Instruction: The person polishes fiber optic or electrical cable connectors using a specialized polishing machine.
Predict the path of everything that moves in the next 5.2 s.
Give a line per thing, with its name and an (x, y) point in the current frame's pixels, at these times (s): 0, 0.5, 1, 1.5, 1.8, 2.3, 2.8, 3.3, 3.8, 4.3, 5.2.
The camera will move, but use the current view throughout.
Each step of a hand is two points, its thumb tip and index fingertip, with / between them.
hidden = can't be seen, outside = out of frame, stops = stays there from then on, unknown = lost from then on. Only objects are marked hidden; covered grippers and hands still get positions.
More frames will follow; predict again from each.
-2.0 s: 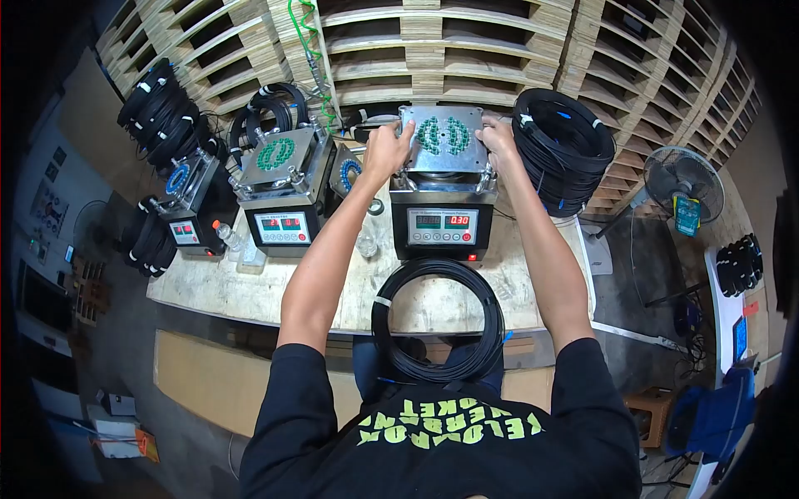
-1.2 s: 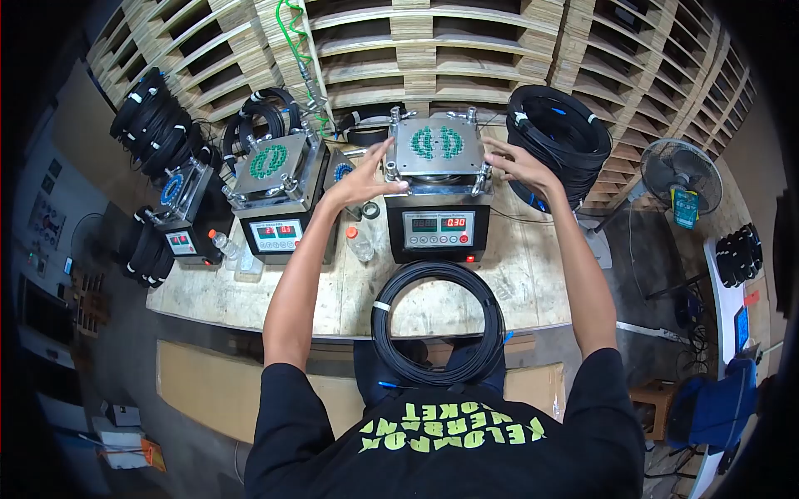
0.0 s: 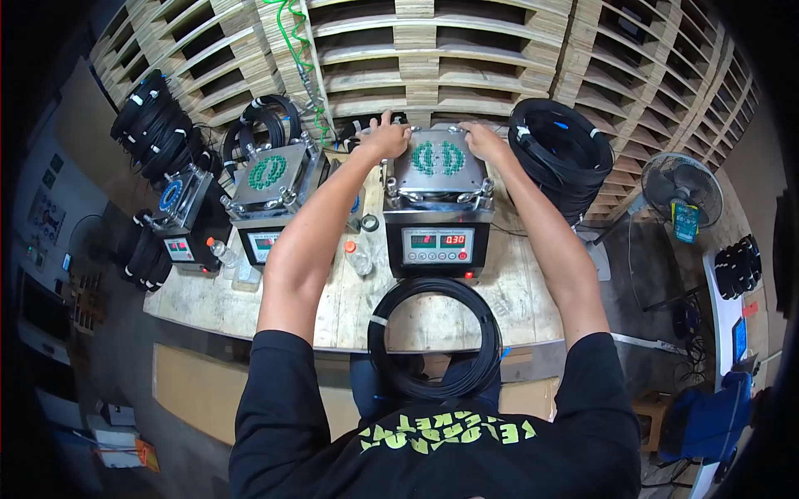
black cable coil with blue connectors: (434, 338) (434, 338) (434, 338) (334, 322) (237, 247) (249, 210) (257, 216) (244, 227) (235, 233) (218, 234) (258, 223)
left hand: (410, 133)/(410, 126) (377, 234)/(375, 226) (384, 345)/(365, 324) (279, 331)/(257, 308) (198, 262)/(183, 245) (220, 219)/(213, 204) (217, 248)/(215, 231) (216, 263)/(224, 260) (229, 276)/(248, 287) (205, 286)/(210, 287) (208, 162)/(216, 157)
right hand: (468, 136)/(462, 125) (506, 238)/(506, 237) (476, 325)/(490, 306) (398, 289)/(405, 257) (287, 201)/(298, 176) (290, 185)/(303, 168) (314, 237)/(328, 226) (294, 258)/(299, 256) (266, 269)/(271, 273) (250, 302)/(252, 306) (305, 124)/(314, 120)

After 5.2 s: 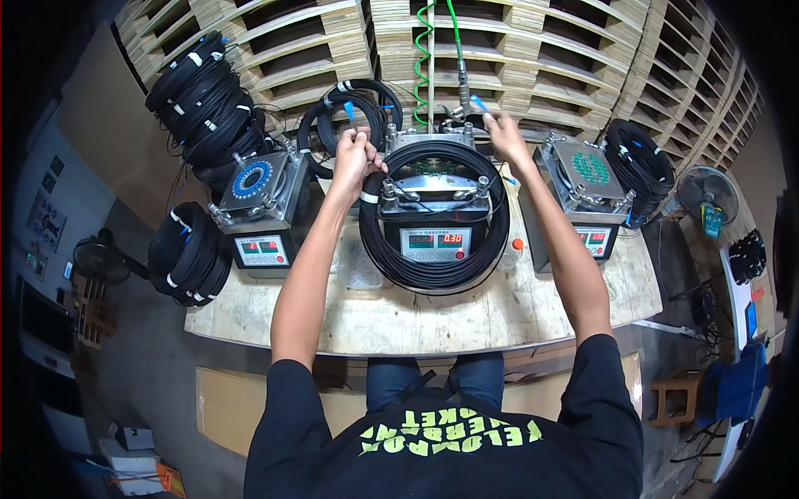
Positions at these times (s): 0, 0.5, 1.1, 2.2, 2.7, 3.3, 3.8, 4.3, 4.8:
left hand: (364, 133)/(370, 129) (399, 108)/(403, 113) (399, 114)/(395, 115) (408, 114)/(403, 113) (408, 135)/(410, 132) (419, 131)/(423, 132) (430, 136)/(423, 135) (425, 133)/(433, 122) (425, 134)/(434, 126)
right hand: (486, 115)/(486, 113) (450, 111)/(448, 105) (444, 122)/(444, 116) (445, 131)/(445, 130) (447, 138)/(442, 132) (445, 139)/(445, 135) (443, 115)/(454, 119) (455, 118)/(466, 126) (475, 121)/(470, 113)

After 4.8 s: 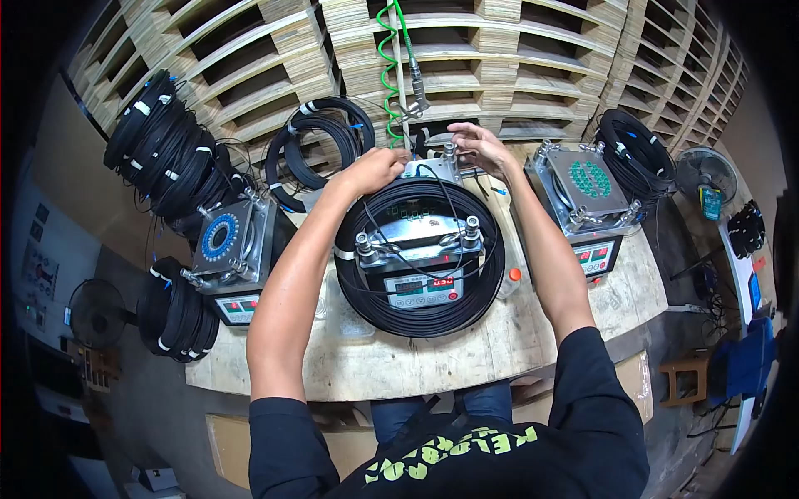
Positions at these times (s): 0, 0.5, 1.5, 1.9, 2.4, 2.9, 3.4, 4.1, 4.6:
left hand: (399, 166)/(408, 154) (399, 164)/(406, 155) (363, 151)/(365, 159) (344, 150)/(351, 159) (346, 153)/(341, 153) (350, 185)/(345, 175) (394, 273)/(377, 261) (352, 270)/(336, 272) (351, 270)/(341, 268)
right hand: (456, 140)/(449, 130) (453, 141)/(447, 136) (453, 160)/(448, 149) (452, 160)/(445, 154) (455, 162)/(447, 156) (459, 163)/(450, 154) (481, 201)/(474, 187) (484, 226)/(483, 203) (483, 226)/(484, 203)

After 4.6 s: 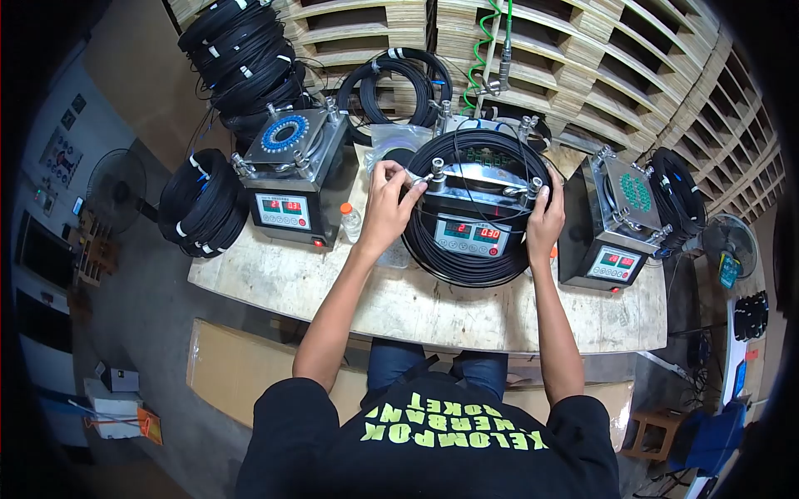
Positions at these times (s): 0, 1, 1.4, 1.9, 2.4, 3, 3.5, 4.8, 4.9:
left hand: (423, 186)/(410, 184) (422, 183)/(420, 189) (420, 184)/(419, 189) (420, 184)/(419, 189) (421, 185)/(419, 189) (421, 187)/(419, 189) (413, 197)/(405, 179) (385, 175)/(405, 170) (389, 165)/(409, 162)
right hand: (547, 187)/(551, 170) (552, 206)/(559, 195) (562, 201)/(563, 197) (546, 211)/(554, 201) (547, 221)/(554, 222) (491, 254)/(509, 241) (498, 258)/(517, 245) (561, 226)/(565, 220) (568, 203)/(564, 197)

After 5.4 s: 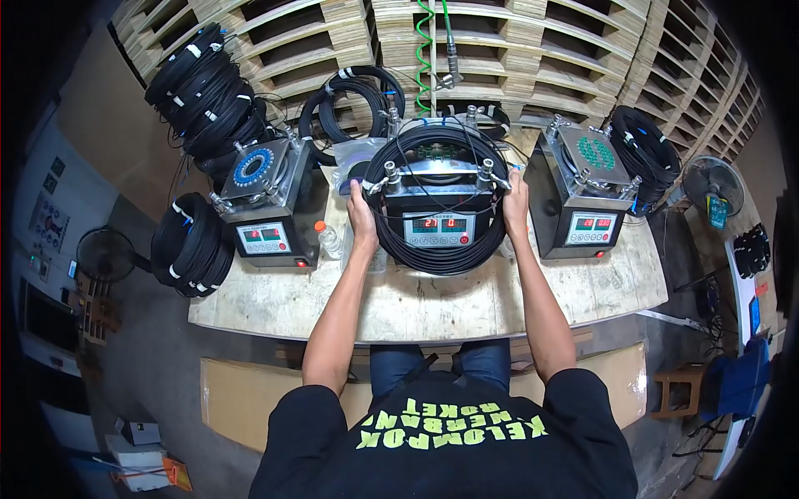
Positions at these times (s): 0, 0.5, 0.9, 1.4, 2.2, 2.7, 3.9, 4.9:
left hand: (349, 180)/(374, 178) (362, 191)/(363, 198) (362, 193)/(363, 198) (363, 198)/(362, 201) (364, 201)/(360, 203) (373, 198)/(367, 193) (382, 106)/(388, 119) (387, 110)/(387, 109)
right hand: (515, 169)/(501, 187) (516, 154)/(506, 155) (508, 160)/(506, 164) (510, 173)/(509, 177) (511, 181)/(511, 183) (501, 185)/(507, 181) (475, 106)/(475, 109) (477, 102)/(479, 100)

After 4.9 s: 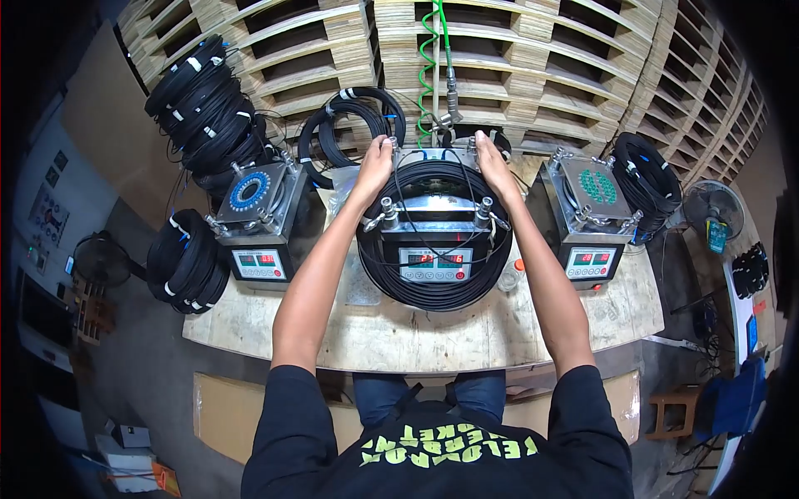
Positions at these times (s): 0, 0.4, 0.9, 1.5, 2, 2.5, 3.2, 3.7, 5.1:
right hand: (479, 135)/(481, 131) (479, 132)/(473, 130) (493, 130)/(483, 131) (498, 132)/(488, 139) (477, 137)/(474, 128) (482, 133)/(475, 130) (489, 138)/(479, 135) stops

